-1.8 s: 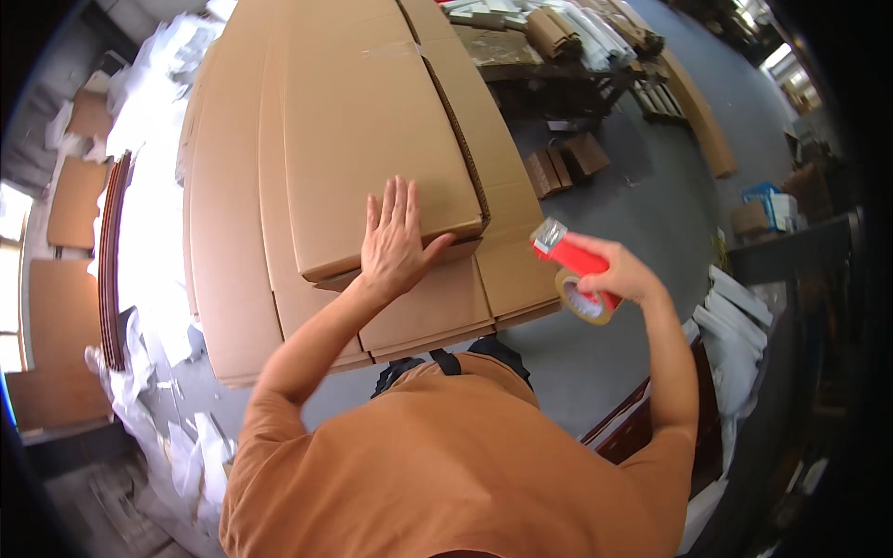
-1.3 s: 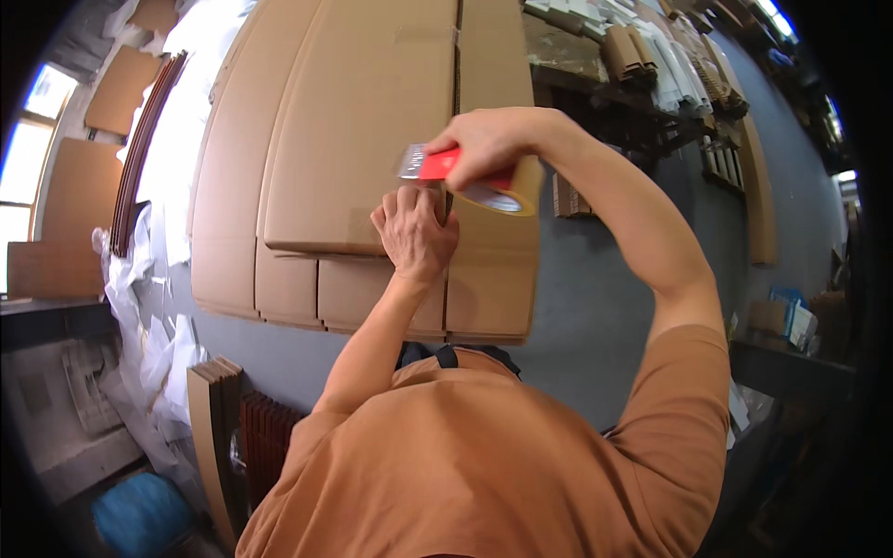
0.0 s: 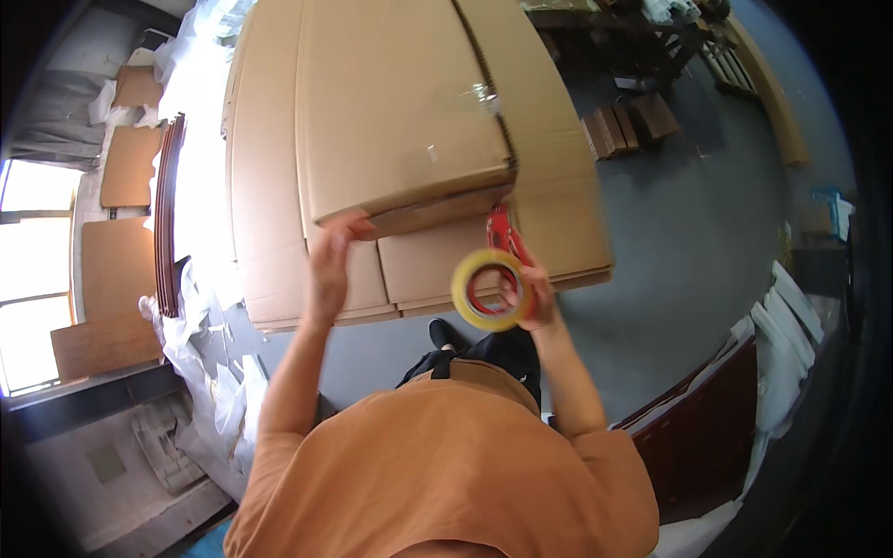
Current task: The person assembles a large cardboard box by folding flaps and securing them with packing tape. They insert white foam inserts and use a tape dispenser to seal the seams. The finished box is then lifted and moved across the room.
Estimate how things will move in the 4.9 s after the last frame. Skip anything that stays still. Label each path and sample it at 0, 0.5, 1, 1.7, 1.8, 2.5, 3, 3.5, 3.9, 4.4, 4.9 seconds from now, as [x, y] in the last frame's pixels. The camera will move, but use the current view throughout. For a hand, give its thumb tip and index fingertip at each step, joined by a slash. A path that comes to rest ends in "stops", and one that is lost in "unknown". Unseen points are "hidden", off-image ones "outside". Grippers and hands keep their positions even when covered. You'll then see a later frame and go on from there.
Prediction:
red tape dispenser with tape roll: [497, 273] [306, 247] [431, 298] [530, 186] [514, 177] [588, 209] [573, 221] [423, 80] [434, 82] [434, 82] [406, 87]
long cardboard box: [395, 91] [395, 91] [395, 91] [395, 91] [395, 91] [395, 91] [395, 91] [395, 91] [395, 91] [380, 78] [402, 62]
left hand: [348, 232]/[365, 219] [316, 202]/[354, 204] [270, 201]/[292, 185] [274, 227]/[280, 230] [290, 231]/[298, 235] [413, 241]/[376, 241] [493, 204]/[518, 181] [376, 189]/[369, 169] [397, 214]/[357, 143] [351, 223]/[347, 211] [485, 253]/[456, 264]
right hand: [524, 271]/[511, 232] [302, 246]/[325, 218] [444, 306]/[423, 248] [534, 222]/[481, 168] [515, 209]/[468, 159] [594, 225]/[569, 189] [579, 231]/[560, 199] [415, 144]/[375, 102] [475, 201]/[433, 128] [539, 145]/[538, 127] [438, 107]/[404, 51]

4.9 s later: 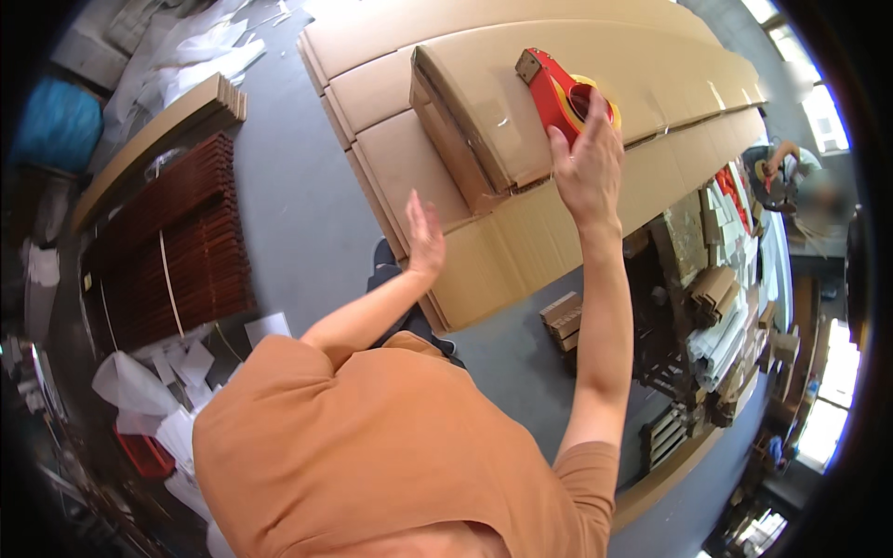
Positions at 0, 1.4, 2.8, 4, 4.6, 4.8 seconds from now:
red tape dispenser with tape roll: [565, 102] [746, 172] [532, 300] [448, 236] [408, 190] [432, 168]
long cardboard box: [586, 91] [640, 88] [595, 92] [575, 105] stops
left hand: [431, 207]/[412, 189] [343, 86]/[305, 111] [498, 71]/[459, 49] [533, 224]/[519, 204] [532, 176]/[533, 182] [454, 64]/[483, 82]
right hand: [554, 126]/[597, 91] [765, 179]/[758, 173] [573, 323]/[563, 286] [482, 263]/[491, 232] [433, 225]/[454, 205] [430, 197]/[458, 195]

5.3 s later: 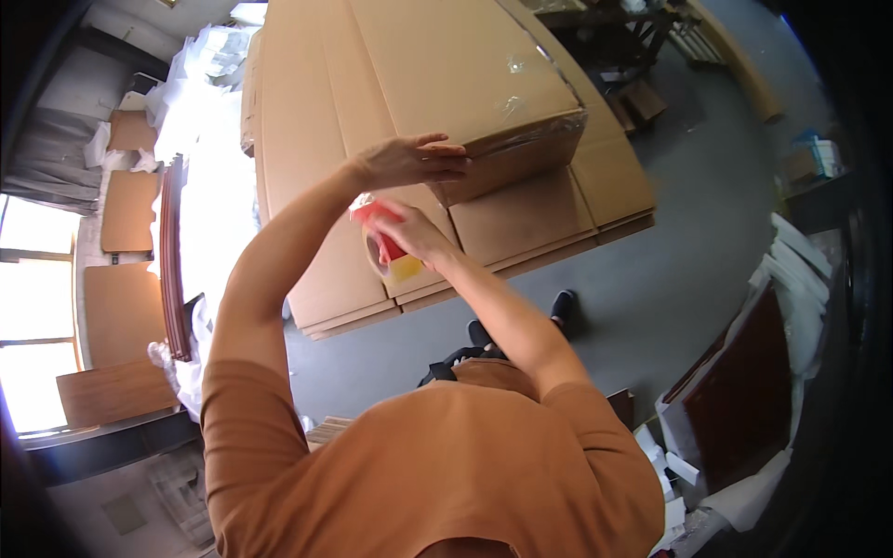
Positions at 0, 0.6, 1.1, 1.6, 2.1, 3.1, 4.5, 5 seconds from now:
red tape dispenser with tape roll: [386, 240] [666, 130] outside outside stops
long cardboard box: [460, 70] [460, 70] [460, 70] [460, 70] [426, 12] [427, 50] outside [692, 2]
left hand: [421, 175]/[469, 173] [563, 153]/[597, 135] [585, 164]/[571, 150] [590, 184]/[595, 171] [594, 188]/[596, 176] [398, 201]/[408, 197] unknown
right hand: [378, 225]/[373, 223] [675, 128]/[658, 107] [563, 13]/outside outside outside [564, 125]/[543, 131] [722, 73]/[711, 79] [768, 75]/[759, 75]

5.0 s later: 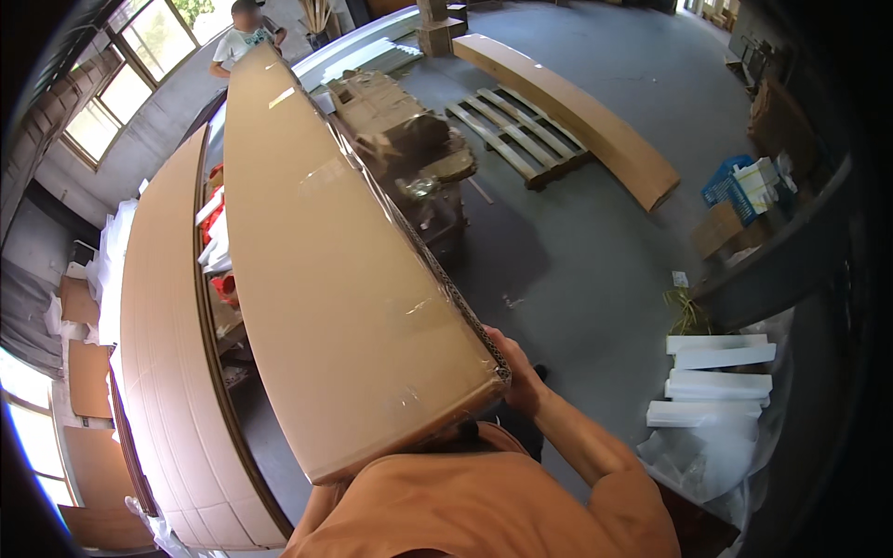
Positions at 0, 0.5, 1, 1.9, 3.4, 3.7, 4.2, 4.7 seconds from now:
long cardboard box: [328, 244] [474, 176] [547, 157] [577, 191] [574, 136] stops
long cardboard box: [575, 106] [575, 106] [575, 106] [575, 106] [575, 106] [575, 106] [592, 156] [592, 146]
right hand: [486, 324]/[464, 332] [652, 225]/[631, 227] [674, 208]/[663, 209] [656, 225]/[652, 228] [681, 206]/[675, 222] [674, 215]/[665, 229] [662, 218]/[651, 223] [670, 207]/[660, 213]

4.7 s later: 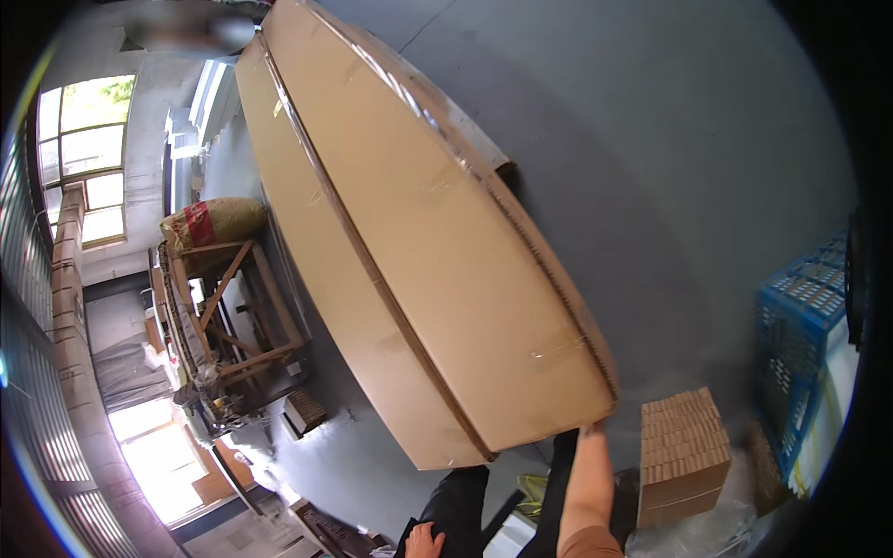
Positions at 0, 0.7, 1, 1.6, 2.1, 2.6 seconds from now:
long cardboard box: [328, 258] [328, 258] [328, 258] [328, 258] [324, 343] [330, 341]
long cardboard box: [426, 230] [451, 226] [452, 229] [483, 225] [529, 208] [529, 208]
left hand: [443, 531]/[431, 519] [447, 533]/[433, 520] [445, 529]/[431, 516] [432, 511]/[428, 508] [417, 447]/[438, 448] [434, 438]/[455, 438]
right hand: [616, 373]/[599, 364] [629, 361]/[614, 352] [629, 361]/[615, 352] [616, 375]/[603, 368] [566, 412]/[551, 409] [561, 410]/[551, 409]

